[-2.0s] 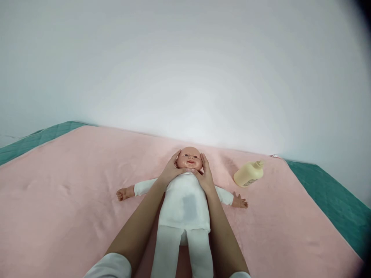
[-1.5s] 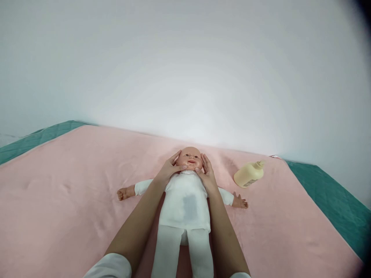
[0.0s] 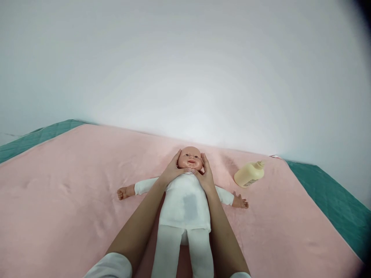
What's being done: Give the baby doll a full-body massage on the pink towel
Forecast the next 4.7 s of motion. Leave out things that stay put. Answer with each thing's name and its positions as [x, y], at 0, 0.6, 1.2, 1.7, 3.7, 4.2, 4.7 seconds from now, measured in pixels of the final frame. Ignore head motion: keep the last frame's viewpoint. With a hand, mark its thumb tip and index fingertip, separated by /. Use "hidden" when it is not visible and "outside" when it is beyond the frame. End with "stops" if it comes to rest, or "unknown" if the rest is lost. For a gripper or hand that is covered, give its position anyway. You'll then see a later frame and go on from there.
left hand: [191, 169]/[180, 150] [189, 166]/[180, 151] [187, 165]/[182, 150] [185, 165]/[181, 151] [283, 159]/[280, 170] unknown
right hand: [192, 169]/[203, 153] [196, 167]/[203, 153] [198, 166]/[204, 153] [201, 165]/[204, 154] [260, 169]/[260, 156] [254, 160]/[253, 152] [257, 165]/[259, 154]

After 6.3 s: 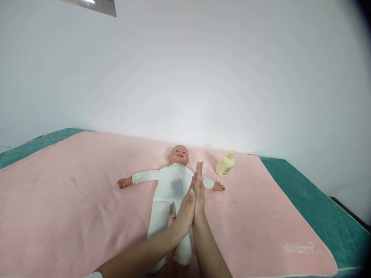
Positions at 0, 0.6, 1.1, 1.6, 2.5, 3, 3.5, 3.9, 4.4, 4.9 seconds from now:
left hand: [202, 180]/[201, 164] [188, 194]/[193, 177] [188, 198]/[192, 183] [168, 176]/[177, 175] [166, 180]/[174, 180] [170, 182]/[178, 182] [176, 193]/[185, 195] [177, 193]/[186, 185] [172, 180]/[173, 168] [163, 175]/[165, 168]
right hand: [191, 190]/[193, 173] [185, 196]/[188, 178] [192, 190]/[177, 175] [187, 190]/[177, 180] [176, 192]/[173, 176] [182, 184]/[187, 171] [188, 182]/[189, 172] [188, 181]/[189, 172] unknown

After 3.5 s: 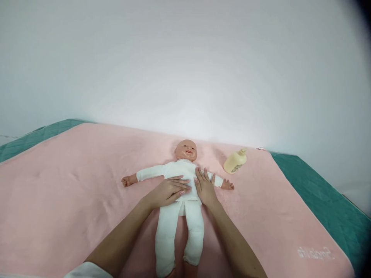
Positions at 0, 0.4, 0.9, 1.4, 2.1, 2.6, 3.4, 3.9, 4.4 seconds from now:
left hand: [184, 192]/[193, 194] [184, 192]/[193, 183] [178, 177]/[179, 164] [169, 172]/[170, 164] [169, 172]/[171, 164] [170, 172]/[170, 164] [170, 173]/[170, 164] [183, 188]/[190, 180] [189, 205]/[197, 196]

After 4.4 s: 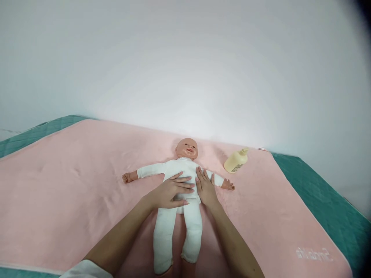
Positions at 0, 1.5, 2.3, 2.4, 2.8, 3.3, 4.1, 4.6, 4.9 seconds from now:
left hand: [189, 202]/[197, 194] [175, 171]/[175, 161] stops
right hand: [196, 179]/[196, 168] [197, 178]/[198, 168] [186, 196]/[177, 188] [186, 193]/[179, 184] [187, 186]/[184, 174] [192, 180]/[192, 169] [195, 178]/[199, 169] [195, 178]/[199, 169] unknown

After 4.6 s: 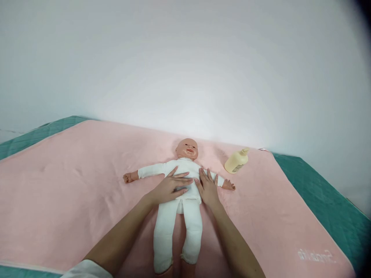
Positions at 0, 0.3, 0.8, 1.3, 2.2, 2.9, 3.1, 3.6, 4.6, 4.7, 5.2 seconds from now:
left hand: [187, 190]/[196, 183] [186, 185]/[192, 174] [179, 174]/[179, 162] [176, 173]/[177, 162] [178, 173]/[178, 162] [177, 173]/[178, 162] [178, 174]/[178, 162] [178, 173]/[179, 162] [130, 178]/[134, 169] [124, 180]/[122, 171] [135, 174]/[135, 172]

